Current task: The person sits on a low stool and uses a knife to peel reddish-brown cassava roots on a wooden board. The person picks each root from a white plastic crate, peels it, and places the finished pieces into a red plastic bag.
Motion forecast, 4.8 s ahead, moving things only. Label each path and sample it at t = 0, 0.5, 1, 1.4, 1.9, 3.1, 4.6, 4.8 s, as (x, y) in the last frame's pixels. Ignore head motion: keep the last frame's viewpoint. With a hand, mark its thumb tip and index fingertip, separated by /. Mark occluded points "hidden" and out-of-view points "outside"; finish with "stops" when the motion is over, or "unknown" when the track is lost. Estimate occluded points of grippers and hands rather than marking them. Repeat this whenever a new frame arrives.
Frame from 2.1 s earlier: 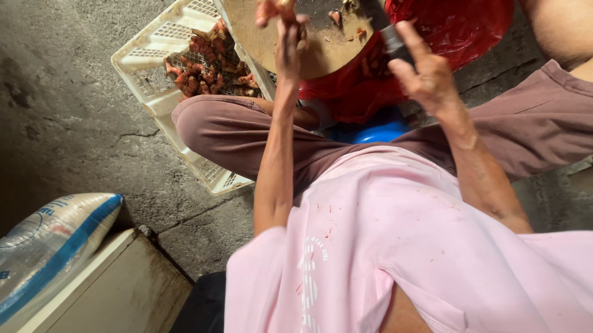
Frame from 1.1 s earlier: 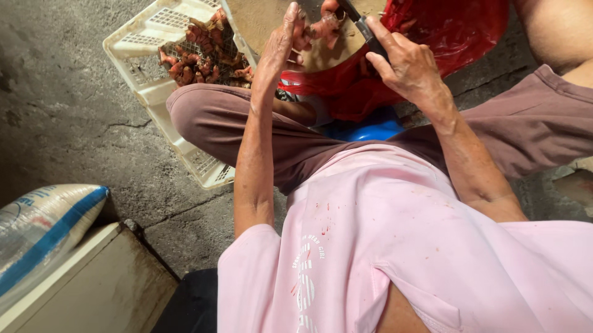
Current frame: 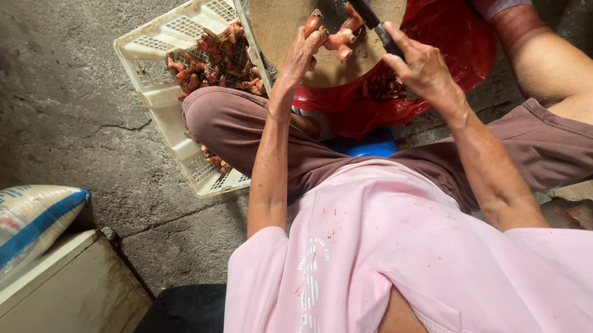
black-handled cleaver knife: (376, 26) (380, 21) (382, 20) (373, 22) (345, 32) (375, 31) (361, 41) (367, 41)
long branched reddish root: (335, 37) (338, 38) (338, 38) (338, 38) (325, 40) (308, 33) (327, 38) (334, 41)
left hand: (317, 29)/(323, 23) (320, 39)/(331, 25) (316, 41)/(330, 20) (316, 48)/(331, 20) (317, 31)/(320, 23) (303, 31)/(280, 15) (323, 47)/(305, 24) (318, 50)/(308, 28)
right hand: (385, 55)/(389, 17) (391, 59)/(395, 24) (388, 59)/(392, 26) (385, 64)/(388, 30) (381, 72)/(374, 47) (378, 60)/(387, 21) (371, 72)/(372, 39) (376, 74)/(380, 41)

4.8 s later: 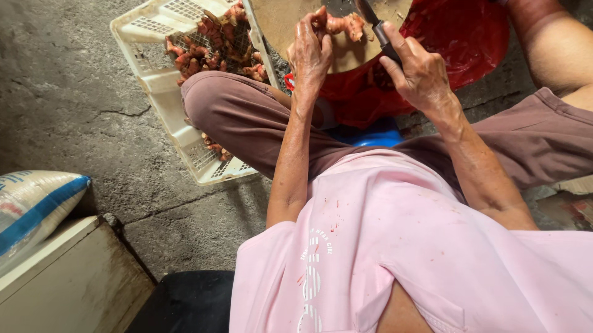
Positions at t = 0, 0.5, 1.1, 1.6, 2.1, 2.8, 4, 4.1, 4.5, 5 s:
black-handled cleaver knife: (375, 24) (363, 23) (368, 28) (372, 25) (376, 23) (373, 14) (350, 25) (352, 25) (350, 29) (371, 16)
left hand: (324, 34)/(313, 10) (326, 40)/(313, 20) (342, 45)/(325, 42) (340, 44)/(325, 40) (342, 41)/(327, 38) (340, 38)/(326, 34) (332, 31)/(325, 26) (331, 28)/(326, 22) (333, 26)/(322, 22) (334, 25)/(329, 7)
right hand: (384, 60)/(389, 24) (375, 55)/(375, 24) (382, 66)/(383, 33) (388, 60)/(391, 25) (386, 60)/(390, 25) (388, 57)/(390, 22) (372, 67)/(371, 36) (371, 67)/(369, 34) (370, 71)/(371, 38) (381, 48)/(384, 13)

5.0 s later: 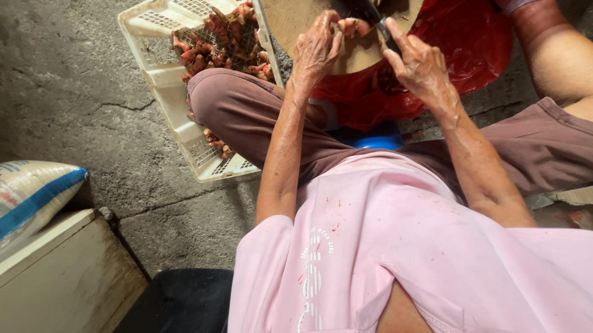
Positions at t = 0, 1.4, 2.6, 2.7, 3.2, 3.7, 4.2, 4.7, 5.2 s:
black-handled cleaver knife: (378, 20) (363, 23) (366, 28) (365, 28) (366, 29) (362, 34) (354, 32) stops
long branched reddish root: (348, 26) (350, 28) (344, 30) (344, 29) (344, 30) (342, 30) (336, 27) (335, 17) (335, 17)
left hand: (341, 28)/(337, 9) (344, 30)/(338, 28) (333, 35)/(334, 26) (335, 35)/(333, 27) (339, 34)/(336, 29) (338, 35)/(333, 30) (335, 34)/(333, 25) (318, 21)/(316, 17) (307, 23)/(307, 17)
right hand: (387, 53)/(391, 17) (383, 68)/(384, 32) (380, 65)/(384, 29) (379, 68)/(383, 32) (379, 71)/(382, 37) (375, 77)/(377, 44) (371, 77)/(372, 44) (370, 82)/(369, 50) (385, 95)/(386, 61)

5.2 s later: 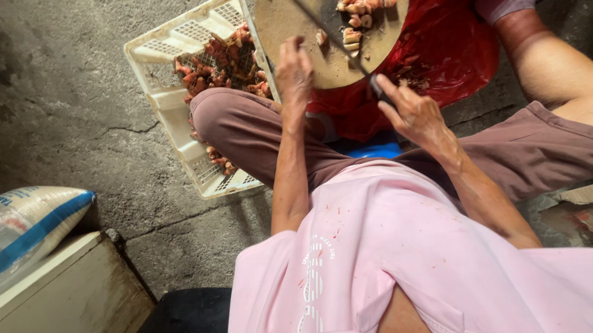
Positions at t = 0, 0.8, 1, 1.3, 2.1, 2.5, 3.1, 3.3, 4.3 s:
black-handled cleaver knife: (343, 48) outside outside outside (443, 27) (427, 21) (415, 21) (407, 25) (395, 30)
left hand: (300, 44)/(301, 38) (184, 81)/(182, 77) (180, 124)/(180, 122) (206, 148)/(208, 147) (279, 110)/(267, 107) (281, 116)/(273, 117) (279, 123)/(273, 117) (280, 127)/(275, 122) (277, 62)/(283, 55)
right hand: (379, 106)/(378, 75) (500, 23)/outside outside (472, 38)/outside (455, 52)/(452, 19) (448, 58)/(445, 24) (431, 58)/(433, 25) (422, 62)/(426, 29) (401, 62)/(412, 31)

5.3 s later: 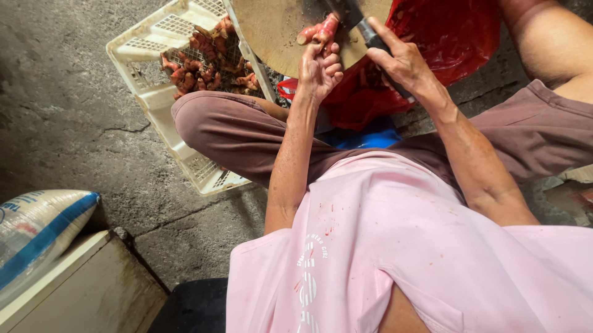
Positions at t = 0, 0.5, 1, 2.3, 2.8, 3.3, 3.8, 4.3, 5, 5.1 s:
black-handled cleaver knife: (358, 22) (342, 23) (460, 21) (352, 16) (359, 9) (362, 8) (348, 13) (375, 1) (341, 30) (344, 28)
short forked reddish root: (321, 32) (318, 37) (388, 5) (338, 21) (333, 11) (331, 21) (330, 19) (325, 28) stops
left hand: (322, 39)/(336, 46) (319, 44)/(334, 50) (377, 11)/outside (320, 20)/(314, 11) (314, 13)/outside (318, 21)/(310, 9) (318, 20)/(310, 8) (313, 29)/(306, 15) (313, 31)/(307, 35) (311, 28)/(306, 34)
right hand: (370, 53)/(372, 19) (359, 62)/(357, 29) (451, 55)/(474, 16) (370, 52)/(368, 18) (373, 49)/(375, 15) (376, 47)/(381, 14) (369, 51)/(363, 18) (379, 31)/outside (363, 65)/(361, 34) (366, 62)/(364, 30)

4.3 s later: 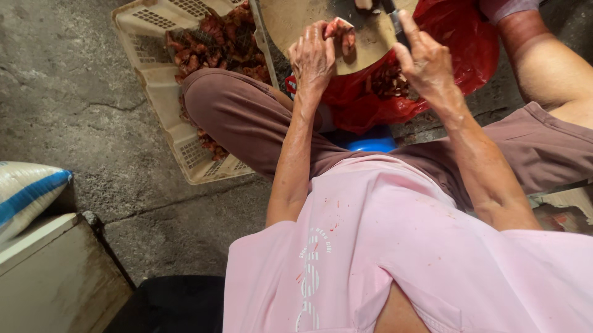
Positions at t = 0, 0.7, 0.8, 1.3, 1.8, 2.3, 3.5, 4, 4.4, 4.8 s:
black-handled cleaver knife: (394, 15) (358, 36) (362, 35) (377, 33) (373, 29) (373, 28) (367, 30) (354, 37) (377, 34) (358, 43)
left hand: (330, 32)/(325, 18) (330, 34)/(322, 38) (328, 31)/(321, 36) (336, 43)/(327, 53) (330, 43)/(325, 52) (336, 18)/(329, 9) (341, 34)/(335, 25) (338, 38)/(332, 29) (338, 40)/(334, 34) (339, 42)/(333, 29)
right hand: (394, 44)/(402, 9) (374, 73)/(377, 43) (377, 71)/(380, 40) (380, 66)/(388, 36) (381, 64)/(388, 32) (379, 58)/(383, 28) (383, 68)/(384, 35) (374, 74)/(371, 45) (384, 68)/(391, 35) (375, 80)/(372, 50)

